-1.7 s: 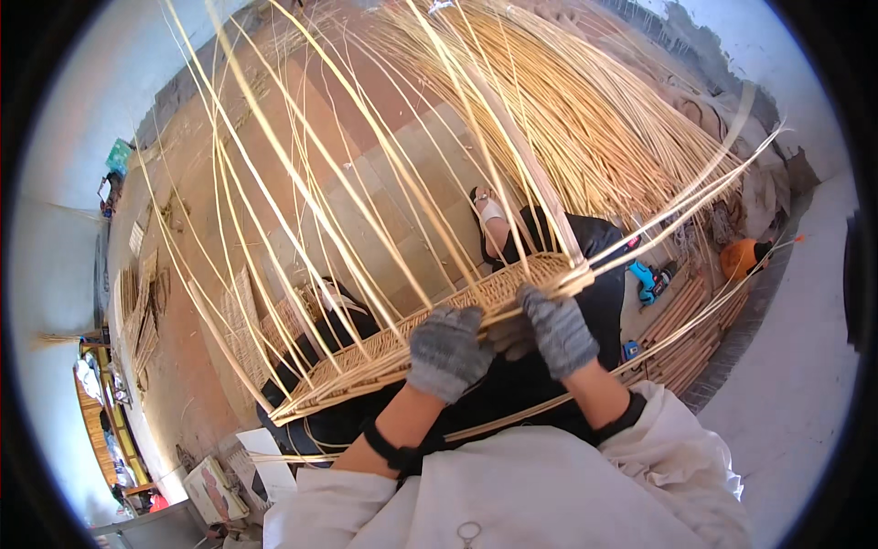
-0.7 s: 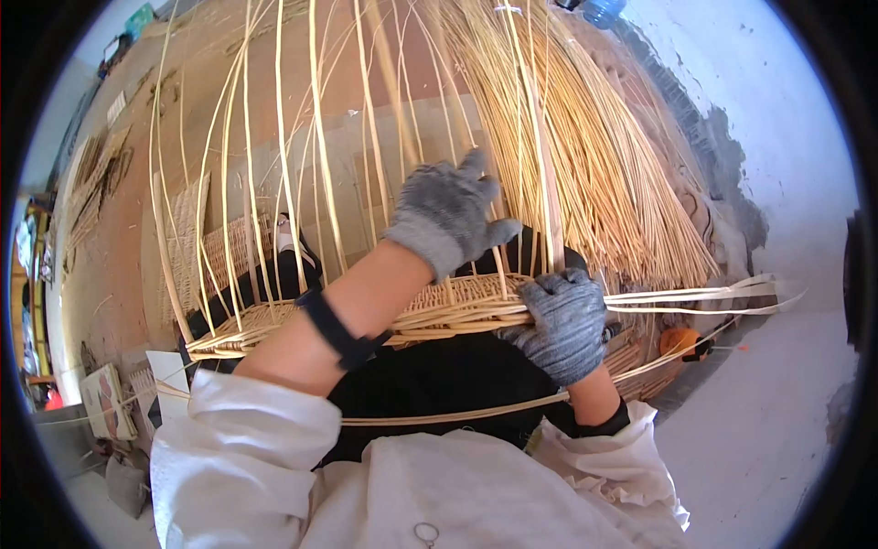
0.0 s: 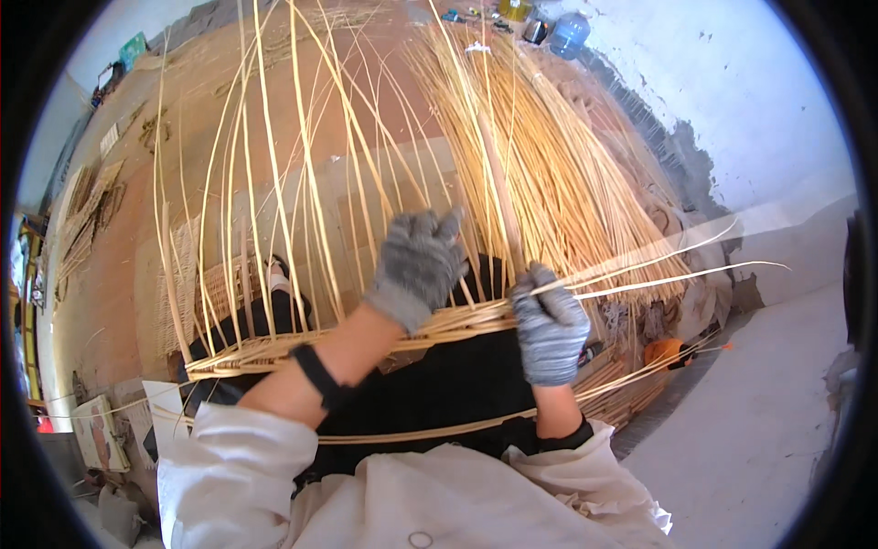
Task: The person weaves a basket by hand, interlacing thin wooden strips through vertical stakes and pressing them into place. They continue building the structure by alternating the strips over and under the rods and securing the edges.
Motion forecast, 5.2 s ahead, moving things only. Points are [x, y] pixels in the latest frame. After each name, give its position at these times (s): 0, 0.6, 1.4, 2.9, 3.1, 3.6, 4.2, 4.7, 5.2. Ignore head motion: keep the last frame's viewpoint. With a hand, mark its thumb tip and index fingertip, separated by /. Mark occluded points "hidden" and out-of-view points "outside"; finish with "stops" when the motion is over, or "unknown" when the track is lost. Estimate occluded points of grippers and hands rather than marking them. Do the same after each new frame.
wicker basket with upright stakes: [377, 327] [356, 337] [334, 266] [274, 323] [279, 307] [342, 345] [285, 375] [318, 358] [312, 356]
left hand: [471, 271]/[463, 245] [517, 337]/[502, 308] [169, 280]/[176, 296] [236, 451]/[236, 379] [223, 446]/[250, 379] [272, 355]/[295, 347] [272, 431]/[300, 390] [316, 417]/[310, 394] [296, 386]/[303, 374]
right hand: [531, 284]/[532, 273] [517, 280]/[517, 256] [554, 131]/[568, 145] [482, 317]/[502, 272] [454, 315]/[460, 295] [474, 263]/[471, 256] [315, 476]/[265, 473] [329, 433]/[340, 415] [212, 289]/[225, 303]

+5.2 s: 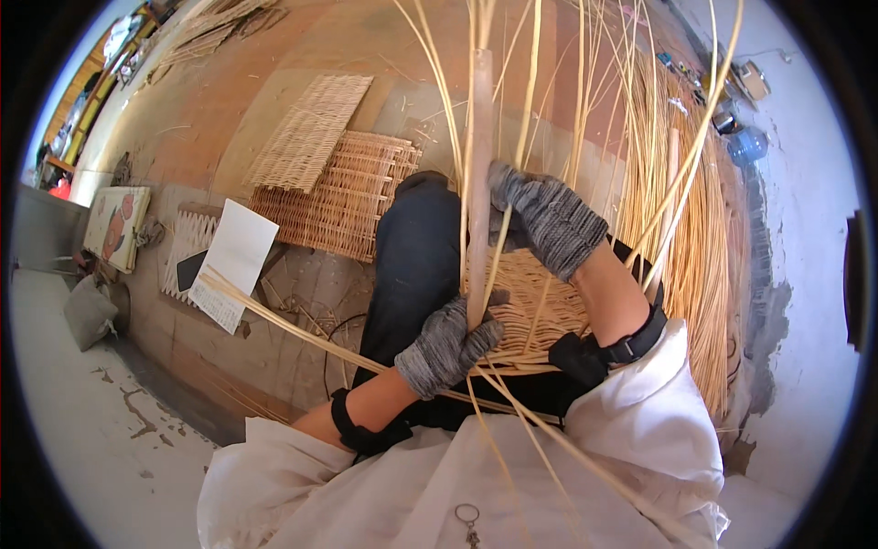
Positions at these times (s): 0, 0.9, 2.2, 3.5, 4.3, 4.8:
left hand: [503, 324]/[500, 312] [503, 321]/[500, 315] [489, 340]/[479, 327] [499, 355]/[485, 333] [458, 320]/[453, 315] [534, 276]/[497, 240]
right hand: [499, 176]/[490, 197] [587, 378]/[569, 379] [608, 376]/[615, 355] [617, 346]/[615, 336] [510, 369]/[517, 333] [501, 357]/[512, 331]

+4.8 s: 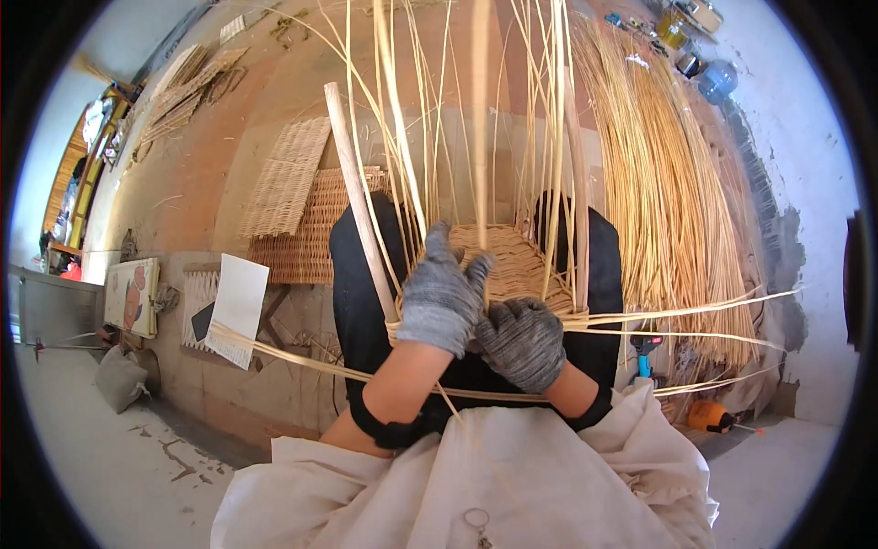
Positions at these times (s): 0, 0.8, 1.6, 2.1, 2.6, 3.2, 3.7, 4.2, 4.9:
wicker basket with upright stakes: [494, 272] [504, 274] [491, 277] [517, 281] [505, 274] [487, 275] [471, 279] [476, 280] [482, 280]
long thin willow strip: hidden hidden hidden hidden hidden hidden hidden [390, 380] [38, 365]
left hand: [483, 261]/[445, 236] [481, 299]/[476, 282] [481, 312]/[453, 295] [502, 276]/[498, 226] [502, 326]/[512, 295] [526, 302]/[523, 292] [565, 343]/[560, 296] [311, 378]/[310, 366] [46, 364]/[42, 360]
right hand: [474, 345]/[478, 318] [613, 296]/[610, 281] [636, 291]/[625, 278] [650, 300]/[632, 307] [577, 324]/[554, 333] [550, 196]/[583, 131] [554, 291]/[564, 277] [570, 293]/[587, 263] [567, 290]/[590, 266]

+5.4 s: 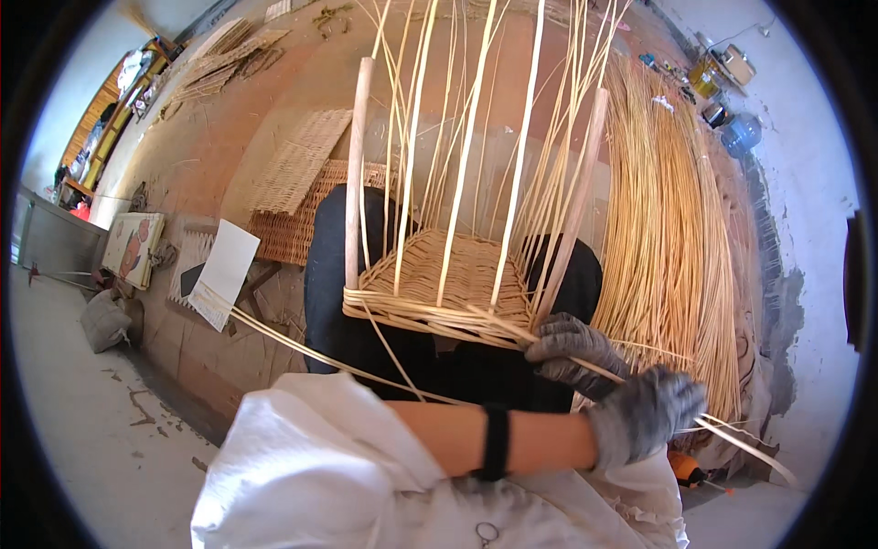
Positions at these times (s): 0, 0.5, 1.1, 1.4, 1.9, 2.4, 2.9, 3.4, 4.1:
wicker basket with upright stakes: [446, 285] [452, 282] [443, 275] [439, 285] [447, 283] [404, 294] [444, 305] [409, 298] [417, 276]
long thin willow strip: [707, 423] [551, 397] [552, 402] [563, 413] [560, 446] [484, 444] [410, 433] [414, 404] [364, 404]
left hand: [687, 418]/[695, 404] [516, 399]/[536, 382] [507, 417]/[532, 394] [552, 364]/[537, 325] [577, 323]/[547, 323] [444, 352]/[462, 326] [342, 278]/[362, 302] [379, 277]/[392, 279] [349, 210]/[370, 237]
right hand: [553, 371]/[540, 347] [556, 372]/[549, 351] [528, 374]/[526, 344] [562, 377]/[559, 364] [573, 355]/[578, 343] [547, 315]/[547, 302] [540, 341]/[551, 330] [387, 367]/[367, 340] [355, 372]/[344, 350]

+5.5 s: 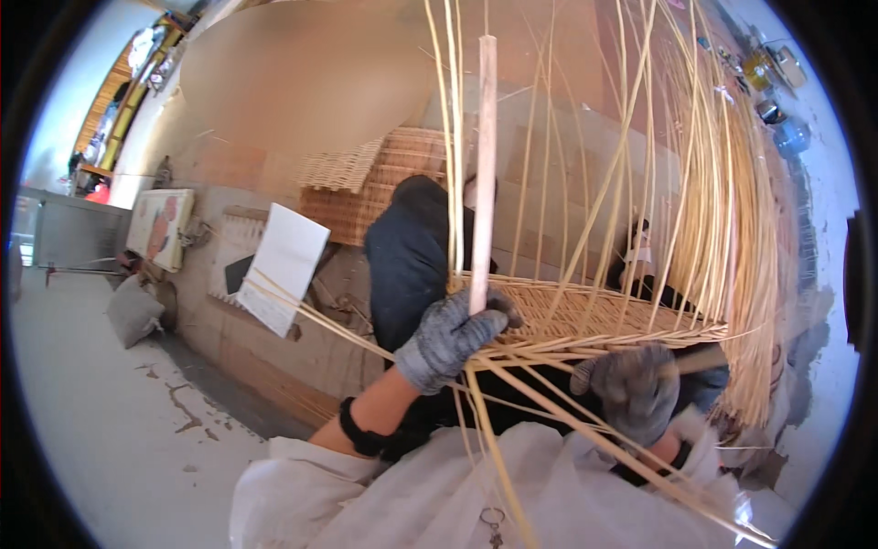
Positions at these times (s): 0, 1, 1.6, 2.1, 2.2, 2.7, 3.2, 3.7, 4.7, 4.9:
wicker basket with upright stakes: [583, 318] [582, 322] [570, 321] [565, 320] [565, 317] [574, 326] [559, 325] [581, 322] [576, 317] [568, 320]
long thin willow strip: [497, 460] [486, 465] [476, 466] [489, 460] [486, 457] [475, 463] [469, 472] [460, 474] [617, 271] [581, 282]
left hand: [499, 319]/[502, 302] [498, 361]/[504, 344] [489, 351]/[489, 336] [501, 341]/[487, 337] [500, 339]/[485, 337] [500, 328]/[484, 329] [492, 327]/[484, 320] [487, 343]/[461, 330] stops
right hand: [621, 351]/[601, 339] [556, 417]/[548, 401] [562, 257]/[565, 160] [537, 361]/[613, 248] [563, 359]/[604, 303] [519, 263]/[520, 260] [528, 309]/[540, 301] [523, 363]/[532, 332] [633, 216]/[631, 188] [574, 193]/[581, 133]

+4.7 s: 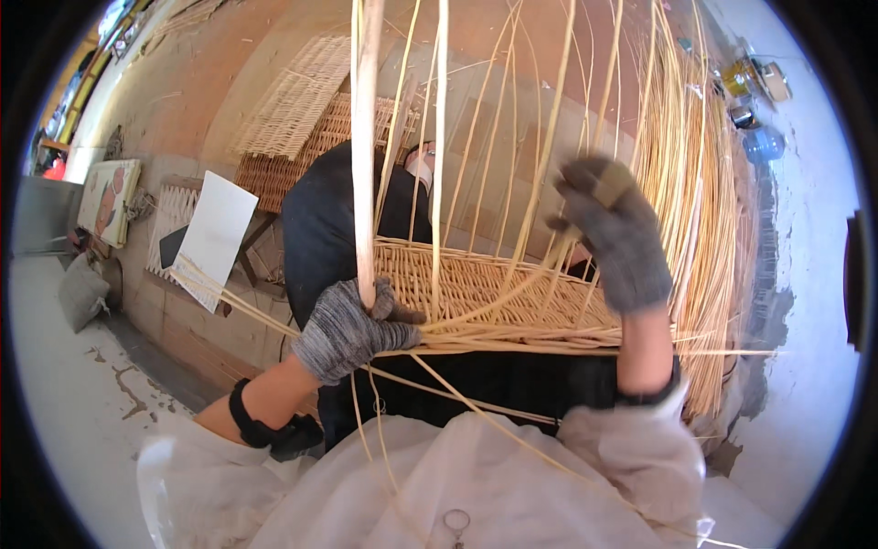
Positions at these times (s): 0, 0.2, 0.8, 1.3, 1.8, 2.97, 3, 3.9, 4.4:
wicker basket with upright stakes: [508, 299] [499, 301] [500, 301] [476, 315] [493, 281] [507, 281] [508, 282] [505, 280] [503, 276]
long thin willow strip: [556, 251] [513, 260] [631, 306] [564, 397] [582, 337] hidden hidden hidden hidden
left hand: [414, 331]/[381, 312] [412, 329]/[379, 308] [408, 324]/[378, 307] [263, 236]/[356, 251] [330, 180]/[337, 199] [443, 260]/[436, 255] [443, 263]/[437, 257] [457, 266]/[435, 248] [429, 273]/[447, 236]
right hand: [579, 191]/[579, 161] [511, 162]/[524, 96] [476, 342]/[508, 307] [417, 352]/[441, 317] [420, 300]/[444, 287] [517, 317]/[521, 310] [527, 323]/[530, 315] [543, 288]/[605, 239] [474, 292]/[507, 263]

